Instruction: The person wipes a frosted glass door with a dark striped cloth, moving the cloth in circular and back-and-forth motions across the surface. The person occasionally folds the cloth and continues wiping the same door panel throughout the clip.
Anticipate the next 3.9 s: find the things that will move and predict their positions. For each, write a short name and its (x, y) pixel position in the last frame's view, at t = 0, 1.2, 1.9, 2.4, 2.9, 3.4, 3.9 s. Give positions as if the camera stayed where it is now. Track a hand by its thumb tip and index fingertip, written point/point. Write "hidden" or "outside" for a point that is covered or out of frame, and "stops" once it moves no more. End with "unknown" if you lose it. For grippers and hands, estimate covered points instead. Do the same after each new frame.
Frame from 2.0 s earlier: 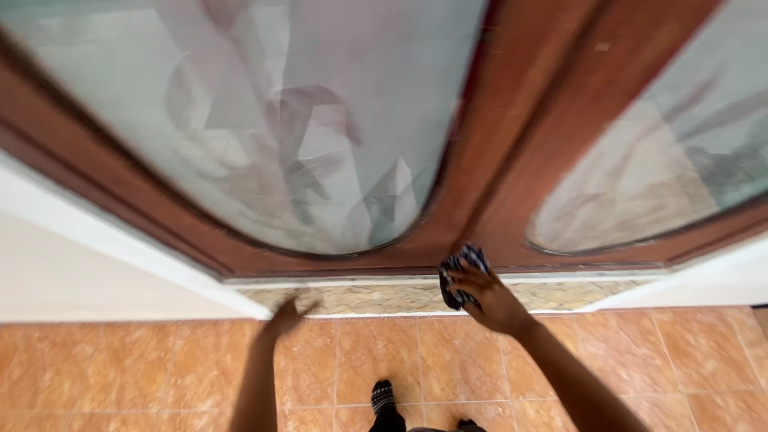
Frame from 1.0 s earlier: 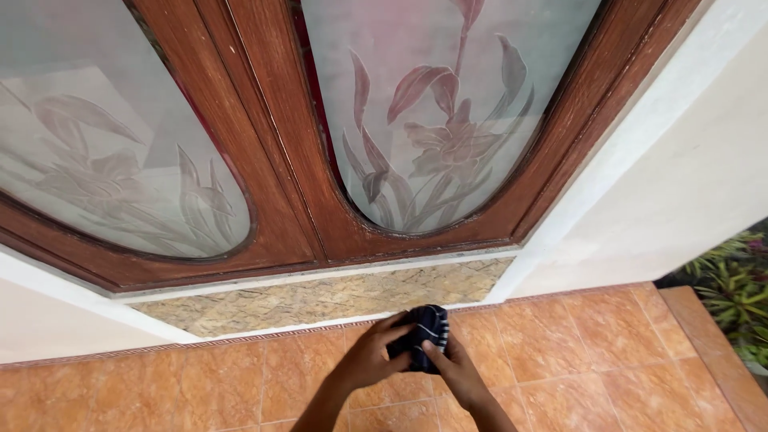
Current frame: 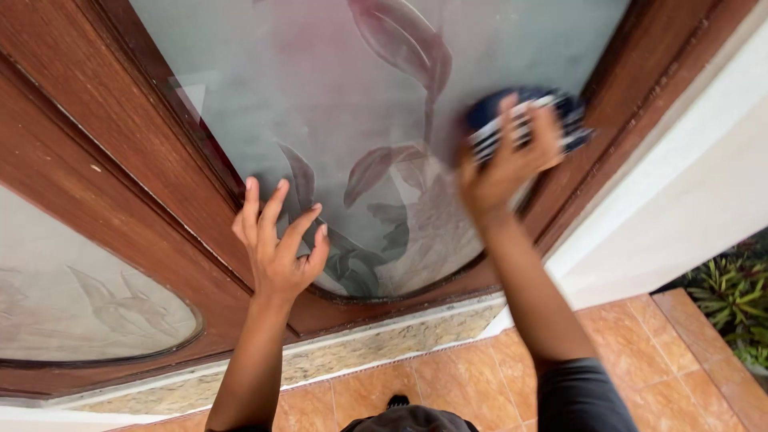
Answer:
dark blue striped cloth: (523, 122) (448, 167) (451, 66) (319, 216) (370, 241) (252, 244) (426, 296)
left hand: (321, 228)/(318, 211) (453, 239)/(438, 205) (486, 76)/(474, 41) (350, 217)/(320, 204) (387, 237)/(349, 237) (276, 230)/(218, 230) (409, 276)/(415, 274)
right hand: (473, 140)/(497, 109) (450, 215)/(428, 171) (583, 162)/(547, 158) (588, 181)/(554, 177) (582, 190)/(553, 184) (575, 184)/(546, 176) (448, 321)/(429, 282)

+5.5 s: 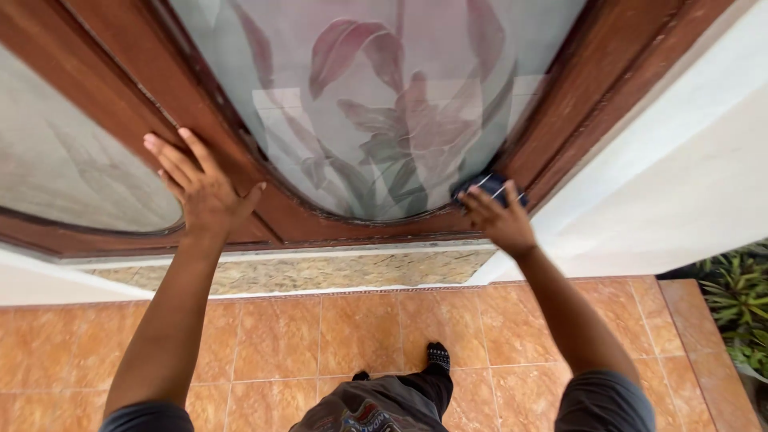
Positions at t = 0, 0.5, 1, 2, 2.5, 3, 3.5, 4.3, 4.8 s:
dark blue striped cloth: (488, 192) (587, 53) (415, 228) (248, 125) (399, 238) (551, 187) (569, 190) (562, 54) outside
left hand: (262, 190)/(180, 129) (253, 144)/(206, 105) (266, 158)/(225, 123) (279, 176)/(273, 154) (301, 181)/(286, 150) (430, 281)/(433, 256) (545, 223)/(533, 205) (398, 275)/(361, 234) (250, 314)/(224, 272)
right hand: (492, 207)/(469, 201) (545, 82)/(565, 33) (413, 230)/(432, 218) (253, 178)/(242, 113) (404, 251)/(388, 233) (576, 204)/(573, 168) (596, 205)/(604, 167) (476, 116)/(597, 44) (456, 35)/outside

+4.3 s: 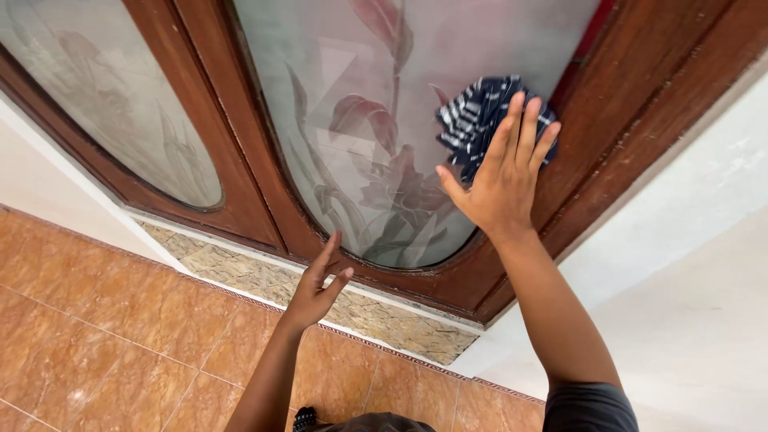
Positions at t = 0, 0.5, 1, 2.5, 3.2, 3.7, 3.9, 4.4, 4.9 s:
dark blue striped cloth: (494, 126) (476, 78) (364, 94) (267, 14) (396, 38) (348, 160) (380, 142) outside (414, 136)
left hand: (349, 273)/(333, 232) (232, 270)/(226, 229) (176, 117)/(146, 76) (241, 140)/(213, 104) (235, 142)/(207, 106) (322, 215)/(338, 193) (383, 198)/(395, 184) (348, 43)/(333, 4) (435, 168)/(423, 154)
right hand: (435, 160)/(508, 121) (414, 94)/(485, 48) (341, 114)/(334, 75) (246, 25)/outside (369, 50)/(394, 6) (334, 172)/(315, 155) (377, 167)/(363, 140) (429, 145)/(438, 150) (466, 190)/(465, 186)

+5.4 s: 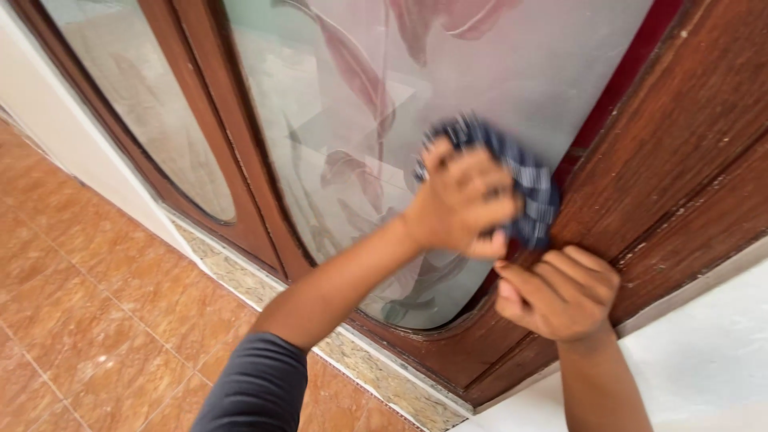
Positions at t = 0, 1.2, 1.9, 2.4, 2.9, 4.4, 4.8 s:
dark blue striped cloth: (492, 180) (497, 227) (410, 196) (357, 195) (392, 163) (483, 133) (495, 194)
left hand: (504, 231)/(495, 207) (339, 239)/(357, 223) (328, 179)/(312, 133) (314, 171)/(320, 143) (308, 170)/(317, 143) (330, 195)/(307, 146) (332, 212)/(311, 155)
right hand: (498, 281)/(497, 271) (453, 256)/(471, 219) (366, 212)/(391, 200) (340, 211)/(331, 187) (359, 176)/(367, 151) (440, 134)/(465, 116) (458, 209)/(460, 181)

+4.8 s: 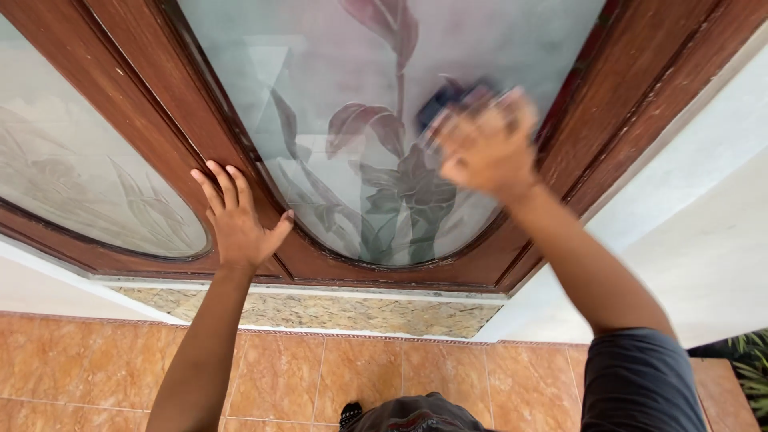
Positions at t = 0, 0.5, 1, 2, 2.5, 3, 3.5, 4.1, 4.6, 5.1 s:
dark blue striped cloth: (468, 118) (400, 185) (478, 142) (370, 288) (249, 266) (277, 263) (300, 261) (561, 112) (447, 248) (543, 86)
left hand: (292, 215)/(232, 165) (337, 215)/(281, 169) (270, 203)/(244, 163) (235, 209)/(229, 175) (210, 215)/(219, 189) (207, 215)/(217, 188) (228, 221)/(229, 187) (327, 219)/(321, 181) (378, 176)/(342, 130) (370, 180)/(333, 138)
right hand: (433, 150)/(425, 119) (402, 213)/(381, 204) (463, 166)/(448, 147) (373, 281)/(389, 273) (259, 248)/(261, 248) (98, 49)/(92, 20) (298, 271)/(287, 258) (549, 135)/(544, 98) (434, 262)/(415, 253) (528, 99)/(528, 41)

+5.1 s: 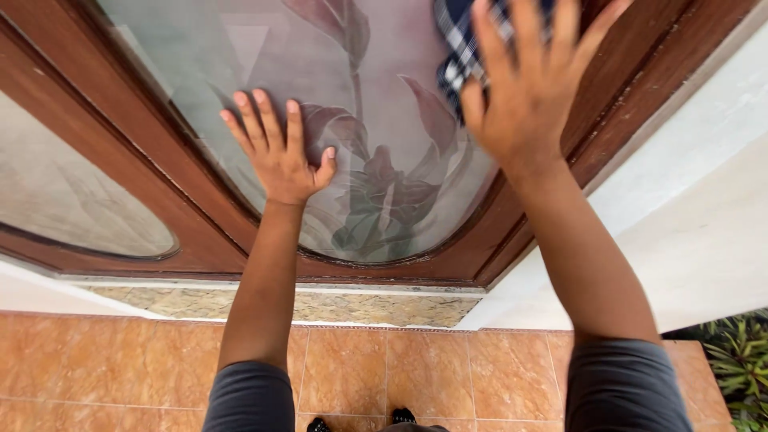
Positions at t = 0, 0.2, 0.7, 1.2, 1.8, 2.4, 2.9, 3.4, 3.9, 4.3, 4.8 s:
dark blue striped cloth: (492, 48) (416, 113) (344, 180) outside outside (218, 329) (261, 327) (379, 303) (468, 295) (451, 290) (524, 130)
left hand: (334, 149)/(293, 103) (327, 155)/(288, 109) (235, 198)/(226, 147) (165, 239)/(117, 183) (135, 259)/(143, 225) (107, 366)/(128, 341) (258, 322)/(263, 307) (382, 306)/(369, 286) (419, 283)/(421, 274) (451, 295)/(448, 274) (333, 179)/(321, 152)
right hand: (479, 61)/(476, 1) (386, 138)/(381, 112) (351, 197)/(318, 192) outside outside (215, 312)/(217, 297) (284, 307)/(283, 284) (409, 291)/(403, 269) (481, 284)/(469, 266) (475, 300)/(477, 285) (513, 134)/(546, 107)

